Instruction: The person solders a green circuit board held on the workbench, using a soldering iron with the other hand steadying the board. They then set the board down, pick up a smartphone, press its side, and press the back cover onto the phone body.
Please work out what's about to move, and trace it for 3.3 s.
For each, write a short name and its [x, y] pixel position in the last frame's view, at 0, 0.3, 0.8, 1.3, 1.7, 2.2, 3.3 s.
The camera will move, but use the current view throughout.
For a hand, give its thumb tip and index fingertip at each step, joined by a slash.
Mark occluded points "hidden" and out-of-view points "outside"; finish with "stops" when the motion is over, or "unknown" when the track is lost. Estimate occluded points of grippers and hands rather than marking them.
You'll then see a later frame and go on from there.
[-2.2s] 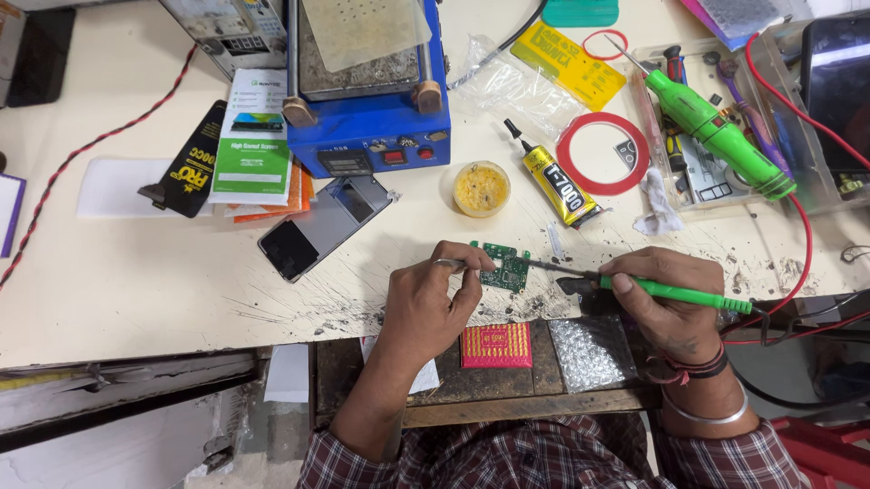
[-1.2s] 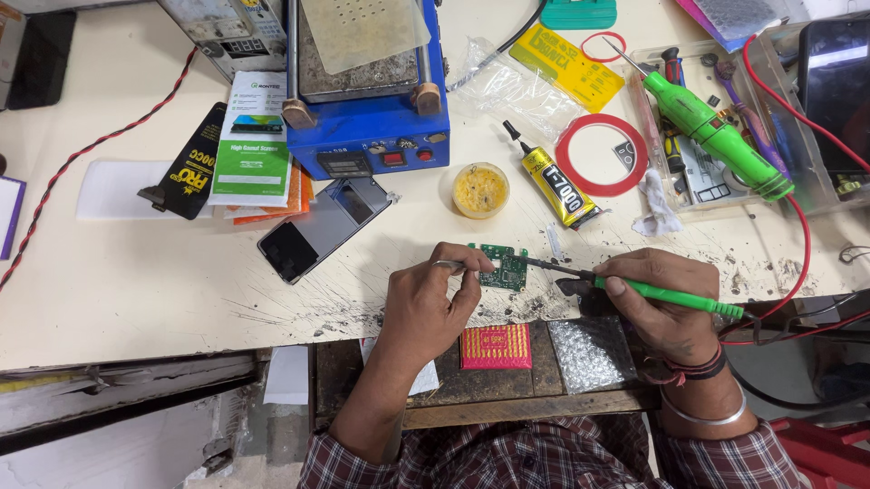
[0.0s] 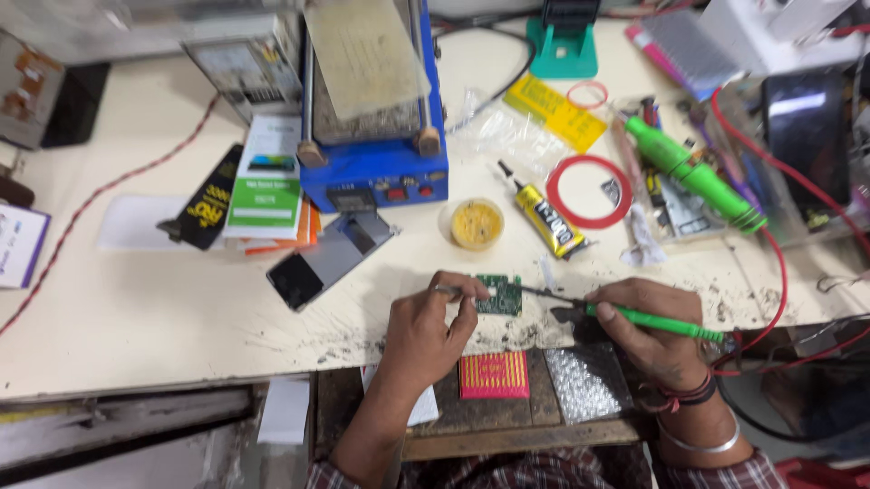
green circuit board: [498, 295] [501, 304] [500, 313] [506, 314] [513, 306] [509, 302] [506, 305]
slim green soldering iron with black cord: [623, 314] [630, 321] [634, 326] [633, 326] [648, 324] [656, 320] outside
right hand: [601, 304]/[598, 297] [611, 312]/[606, 307] [617, 321]/[611, 315] [618, 323]/[613, 316] [642, 322]/[634, 318] [653, 320]/[643, 312] outside

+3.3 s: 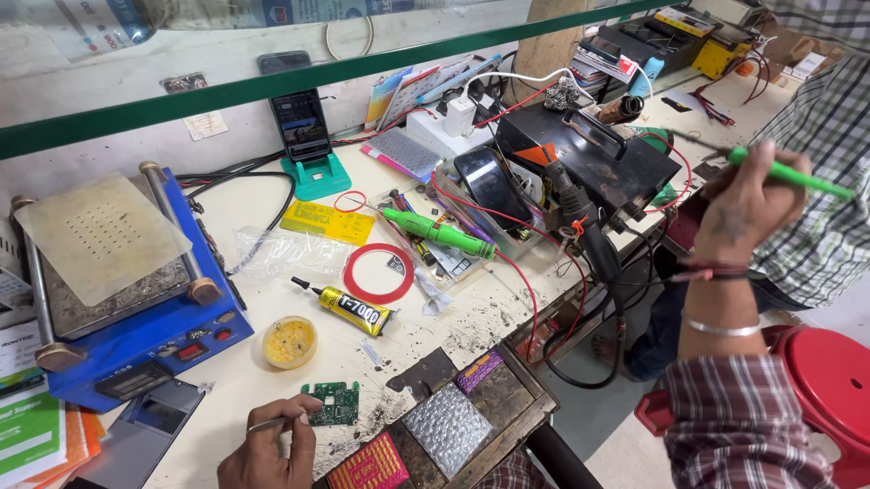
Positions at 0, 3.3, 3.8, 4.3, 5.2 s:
green circuit board: [332, 403] [197, 452] [190, 462] stops
slim green soldering iron with black cord: [764, 166] [667, 109] hidden hidden hidden
metal tweezers: [272, 424] hidden outside outside [96, 485]
light blue smartphone: hidden hidden hidden [550, 340] [396, 417]
grey phone back cover: hidden hidden hidden [550, 343] [401, 414]
left hand: [300, 420]/[295, 412] [151, 416]/[79, 429] outside outside [355, 481]/[291, 422]

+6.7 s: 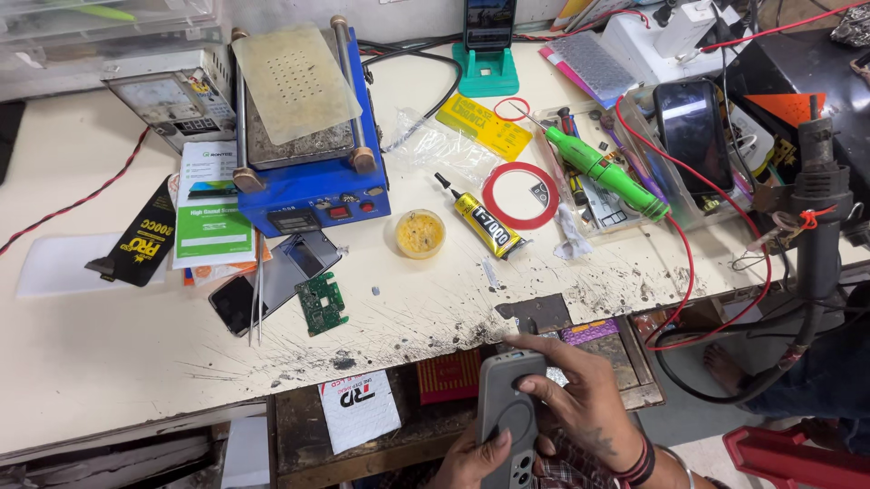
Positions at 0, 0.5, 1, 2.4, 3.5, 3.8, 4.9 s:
light blue smartphone: [508, 421] [516, 433] [506, 413] [413, 343] [406, 335] [411, 331] [428, 324]
grey phone back cover: [508, 421] [518, 433] [508, 411] [595, 433] [488, 146] [498, 144] [498, 144]
left hand: [507, 425]/[530, 401] [525, 449]/[543, 424] [499, 434]/[521, 404] [366, 327]/[429, 288] [389, 348]/[392, 293] [410, 337]/[386, 287] [453, 328]/[394, 271]
right hand: [520, 379]/[514, 336] [513, 421]/[506, 381] [514, 442]/[509, 358] [634, 448]/[630, 426] [496, 198]/[477, 175] [505, 244]/[500, 220] [492, 389]/[489, 375]

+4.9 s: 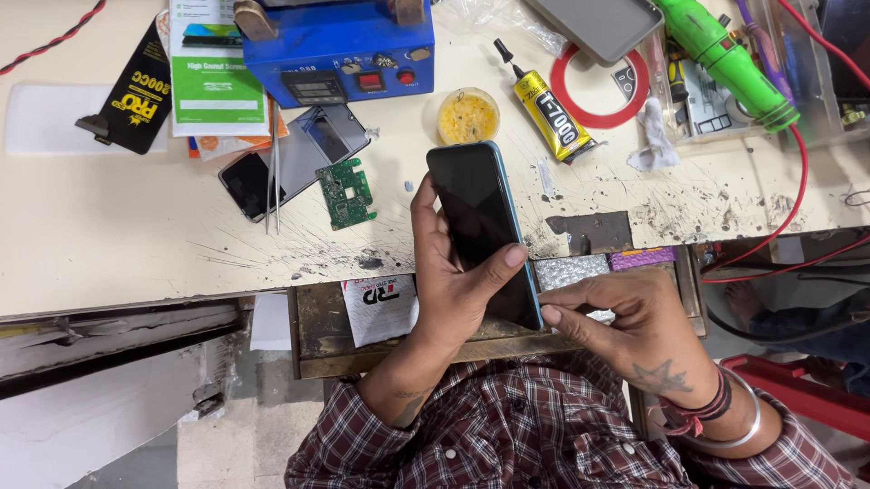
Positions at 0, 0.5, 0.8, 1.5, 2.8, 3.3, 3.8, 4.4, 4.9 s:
light blue smartphone: [485, 236] [500, 241] [515, 254] [523, 283] [528, 292] [531, 291] [558, 218] [542, 202] [542, 202]
SIM ejector pin on elastic string: hidden hidden hidden outside [846, 245] [703, 289] [610, 290] [590, 264] [595, 262]
left hand: [520, 246]/[445, 163] [542, 261]/[460, 171] [557, 279]/[475, 192] [559, 306]/[485, 212] [563, 315]/[492, 222] [566, 308]/[496, 213] [592, 227]/[520, 132] [569, 205]/[512, 131] [577, 211]/[500, 134]
right hand: [550, 319]/[547, 302] [559, 322]/[552, 311] [561, 331]/[560, 317] [863, 242]/outside outside [723, 293]/[724, 282] [632, 301]/[640, 288] [603, 277]/[611, 266] [604, 278]/[616, 264]

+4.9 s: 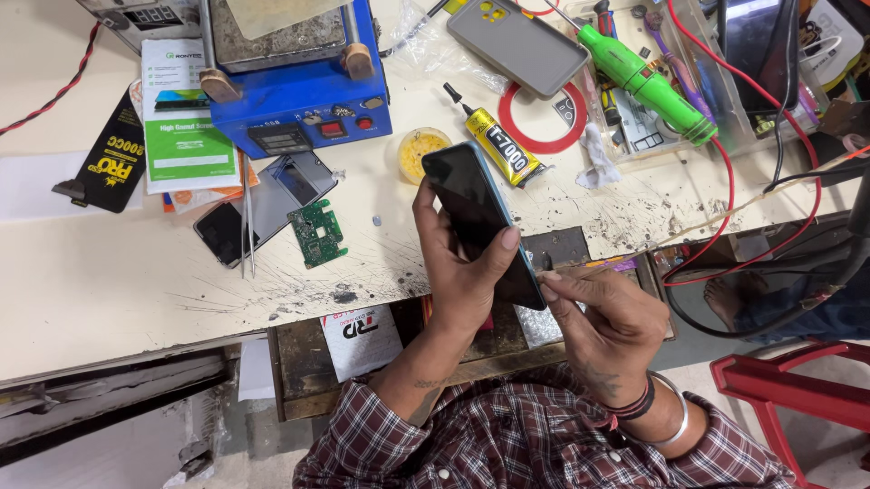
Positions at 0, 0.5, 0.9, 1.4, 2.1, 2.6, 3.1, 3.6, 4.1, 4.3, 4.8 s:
light blue smartphone: [485, 225] [487, 233] [460, 262] [456, 287] [445, 301] [463, 301] [466, 299] [448, 304] [457, 327] [453, 322] [424, 325]
SIM ejector pin on elastic string: [540, 276] [574, 271] [845, 189] hidden hidden hidden hidden hidden hidden hidden hidden
left hand: [513, 232]/[444, 169] [524, 238]/[436, 182] [491, 264]/[408, 203] [489, 283]/[403, 222] [485, 301]/[376, 246] [483, 305]/[403, 253] [480, 298]/[407, 242] [456, 304]/[379, 252] [472, 322]/[403, 260] [466, 324]/[393, 269] [426, 321]/[383, 252]
right hand: [549, 289]/[556, 275] [606, 281]/[609, 271] [806, 238]/[841, 211] [650, 311]/[674, 269] [511, 338]/[501, 313] [526, 340]/[512, 310] [527, 337]/[512, 324] [516, 354]/[503, 333] [509, 382]/[506, 361] [521, 376]/[520, 367] [589, 246]/[575, 236]

